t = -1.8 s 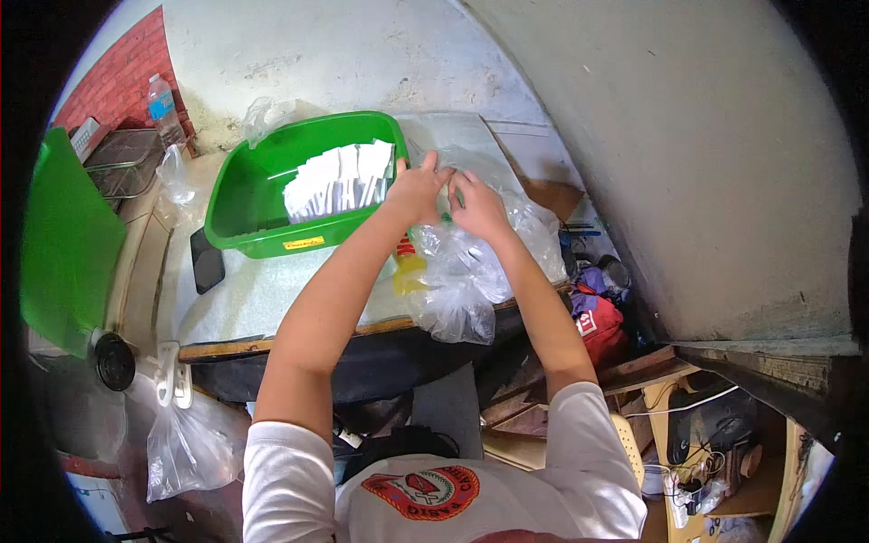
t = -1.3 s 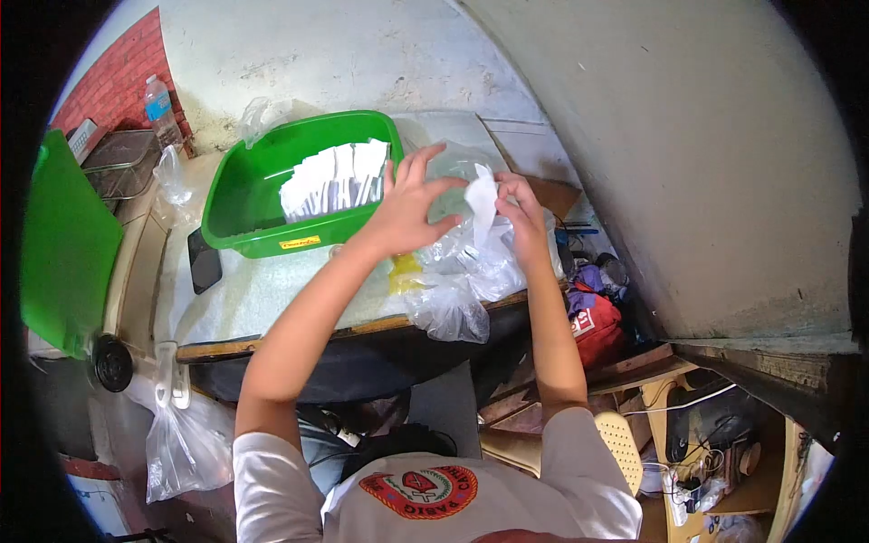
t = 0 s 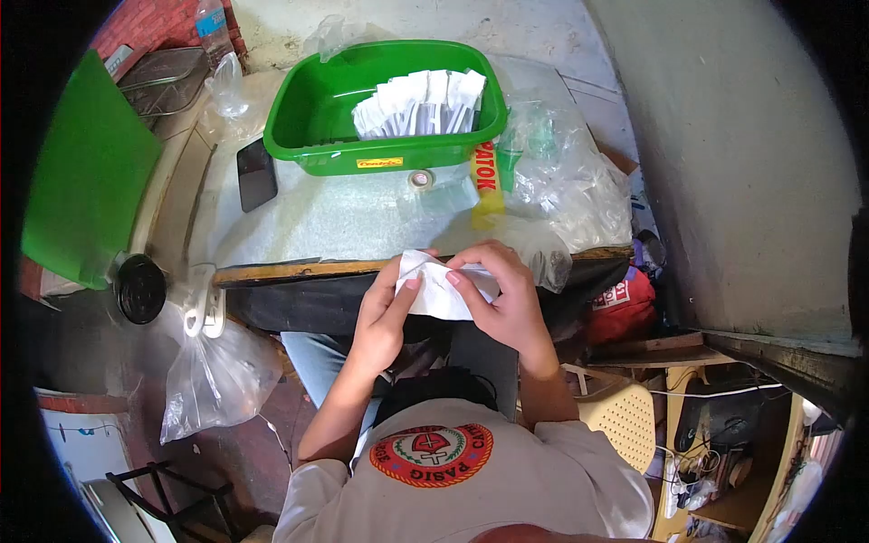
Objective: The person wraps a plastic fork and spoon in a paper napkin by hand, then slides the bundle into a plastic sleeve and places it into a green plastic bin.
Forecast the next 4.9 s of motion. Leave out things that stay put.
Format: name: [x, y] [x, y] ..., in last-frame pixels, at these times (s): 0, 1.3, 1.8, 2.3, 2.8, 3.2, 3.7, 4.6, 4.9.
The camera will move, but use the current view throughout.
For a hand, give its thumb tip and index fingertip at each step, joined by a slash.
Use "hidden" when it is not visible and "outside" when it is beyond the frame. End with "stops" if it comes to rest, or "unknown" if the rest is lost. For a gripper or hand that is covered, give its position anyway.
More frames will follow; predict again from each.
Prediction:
white paper napkin: [440, 288] [433, 318] [426, 317] [425, 317] [424, 313] stops
left hand: [415, 275]/[431, 257] [409, 291]/[406, 285] [416, 287]/[408, 277] [410, 288]/[403, 278] [411, 288]/[402, 279] [413, 288]/[406, 279] [413, 289]/[407, 279] [418, 302]/[409, 287] [412, 298]/[404, 293]
right hand: [455, 274]/[459, 266] [431, 296]/[435, 282] [429, 290]/[437, 284] [425, 286]/[434, 285] [426, 285]/[434, 282] [427, 280]/[434, 269] [427, 281]/[436, 270] [435, 283]/[438, 275] [439, 282]/[429, 283]

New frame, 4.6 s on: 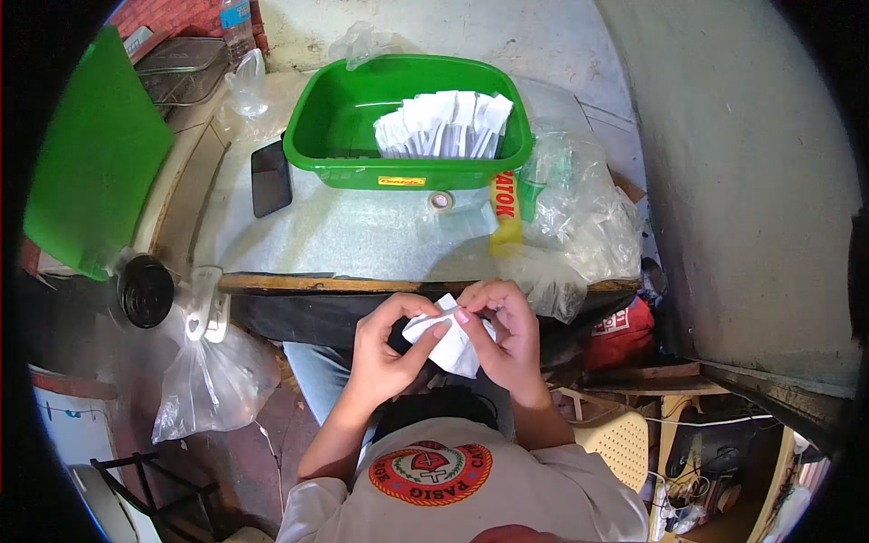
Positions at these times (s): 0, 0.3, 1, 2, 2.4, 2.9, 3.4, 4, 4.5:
white paper napkin: [449, 339] [449, 340] [457, 341] [468, 358] [473, 361] [463, 344] [459, 347] [460, 361] [456, 343]
left hand: [440, 330]/[432, 315] [435, 327]/[427, 321] [430, 330]/[417, 328] [431, 339]/[457, 323] [439, 344]/[460, 324] [447, 329]/[447, 311] [447, 324]/[441, 308] stops
right hand: [461, 314]/[465, 307] [465, 314]/[456, 314] [473, 316]/[465, 307] [477, 319]/[471, 310] [479, 318]/[482, 303] [473, 317]/[478, 301] [470, 318]/[471, 305] [464, 319]/[467, 304] [464, 313]/[464, 302]

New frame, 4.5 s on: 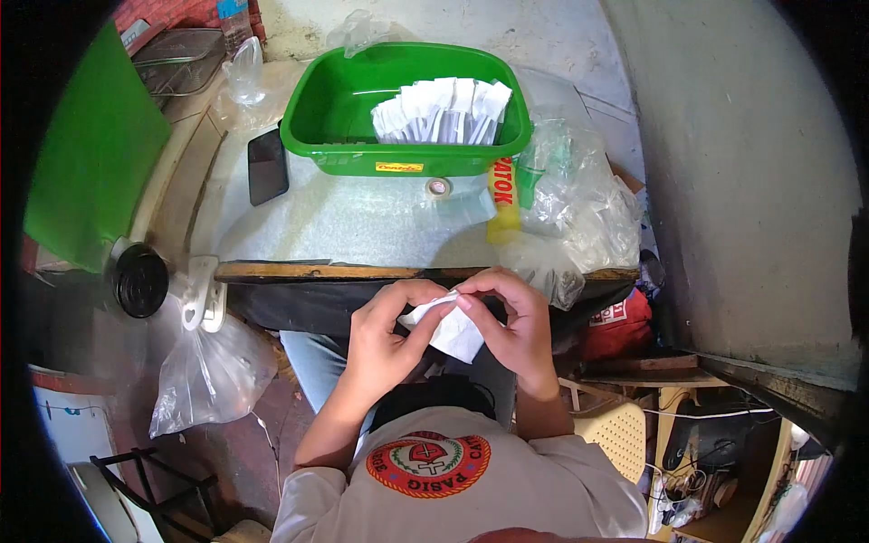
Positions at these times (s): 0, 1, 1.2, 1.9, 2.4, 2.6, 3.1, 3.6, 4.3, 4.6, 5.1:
white paper napkin: [454, 329] [468, 342] [471, 346] [461, 314] [458, 289] [450, 272] [455, 289] [462, 301] [474, 308] [479, 300] [485, 297]
left hand: [440, 309]/[434, 291] [429, 329]/[453, 314] [441, 323]/[464, 313] [421, 309]/[432, 275] [413, 306]/[418, 265] [405, 293]/[406, 253] [417, 304]/[421, 271] [430, 302]/[421, 274] [458, 289]/[456, 275] [455, 287]/[458, 275] [469, 289]/[477, 261]
right hand: [462, 298]/[462, 287] [470, 290]/[472, 283] [469, 294]/[471, 286] [476, 312]/[480, 281] [510, 264]/[515, 248] [535, 270]/[499, 245] [465, 283]/[463, 265] [462, 293]/[470, 287] [487, 286]/[486, 277] [496, 277]/[492, 270] [492, 281]/[492, 271]

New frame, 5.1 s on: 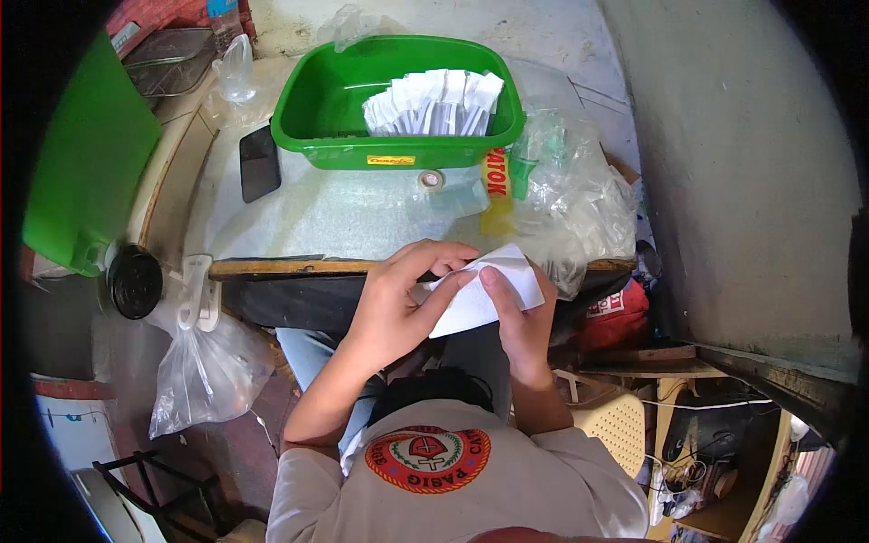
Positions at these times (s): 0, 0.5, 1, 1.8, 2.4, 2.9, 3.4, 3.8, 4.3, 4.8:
white paper napkin: [478, 289] [479, 291] [478, 297] [481, 296] [478, 298] [477, 307] [480, 312] [486, 320] [484, 302] [469, 280]
left hand: [461, 281]/[469, 252] [456, 282]/[465, 259] [464, 286]/[469, 260] [461, 280]/[464, 259] [465, 287]/[471, 267] [467, 290]/[474, 269] [470, 296]/[479, 277] [467, 304]/[478, 290] [470, 310]/[485, 274] [455, 299]/[457, 245]
right hand: [485, 272]/[485, 263] [496, 273]/[495, 266] [490, 278]/[492, 274] [500, 279]/[523, 265] [491, 278]/[505, 271] [493, 278]/[511, 265] [488, 292]/[514, 268] [499, 287]/[517, 266] [520, 250]/[536, 218] [485, 293]/[486, 275]

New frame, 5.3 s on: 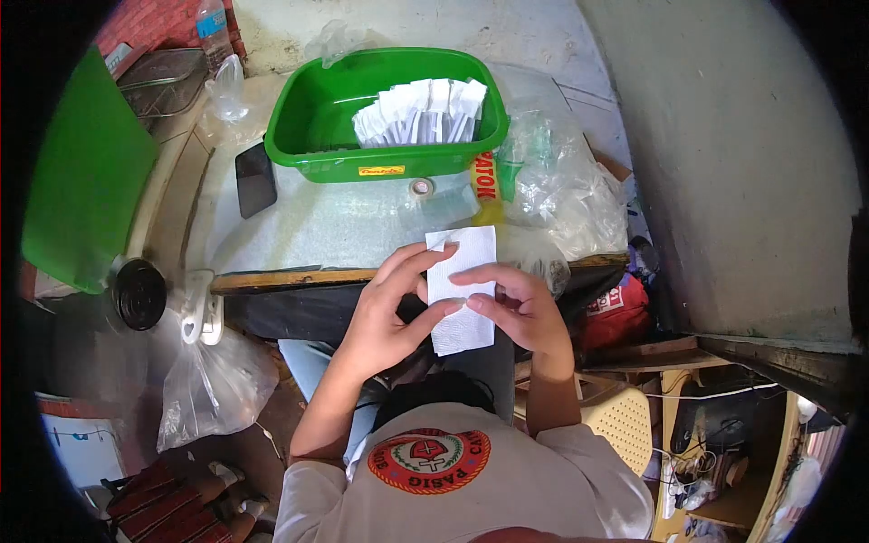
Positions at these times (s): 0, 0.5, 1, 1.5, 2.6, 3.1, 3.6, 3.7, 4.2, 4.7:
white paper napkin: [460, 289] [461, 293] [457, 294] [447, 302] [450, 327] [447, 323] [452, 332] [453, 330] [436, 311] [458, 331]
left hand: [449, 308]/[445, 256] [451, 313]/[447, 257] [457, 314]/[466, 276] [443, 286]/[428, 230] [451, 298]/[448, 266] [425, 287]/[422, 262] [435, 292]/[439, 266] [433, 286]/[437, 260] [407, 264]/[410, 247] [453, 313]/[448, 299]
right hand: [470, 304]/[457, 283] [481, 297]/[474, 263] [475, 306]/[476, 243] [468, 312]/[461, 254] [460, 306]/[464, 285] [462, 300]/[461, 290] [456, 302]/[457, 295] [457, 300]/[457, 294] [477, 308]/[476, 300] [471, 311]/[469, 302]

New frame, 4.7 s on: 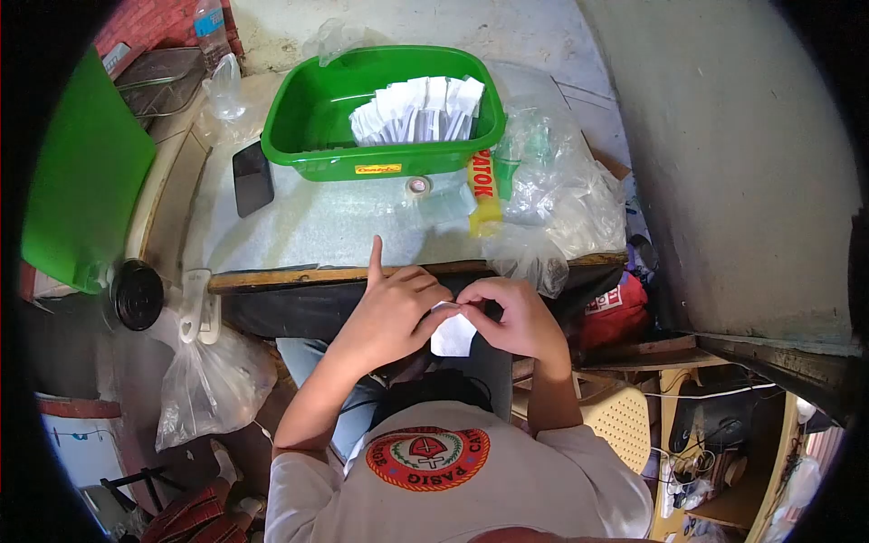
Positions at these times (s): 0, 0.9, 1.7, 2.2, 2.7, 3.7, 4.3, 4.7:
white paper napkin: [454, 330] [446, 331] [442, 332] [449, 304] [448, 284] [441, 273] [451, 306] [456, 312]
left hand: [449, 312]/[444, 298] [439, 315]/[440, 308] [441, 308]/[438, 304] [418, 283]/[417, 284] [406, 276]/[401, 259] [416, 297]/[417, 268] [428, 326]/[439, 298] [433, 332]/[443, 302]
right hand: [467, 310]/[465, 301] [480, 302]/[479, 292] [475, 304]/[477, 292] [480, 277]/[479, 277] [476, 262]/[473, 263] [479, 274]/[479, 258] [554, 215]/[558, 212] [539, 214]/[550, 204]

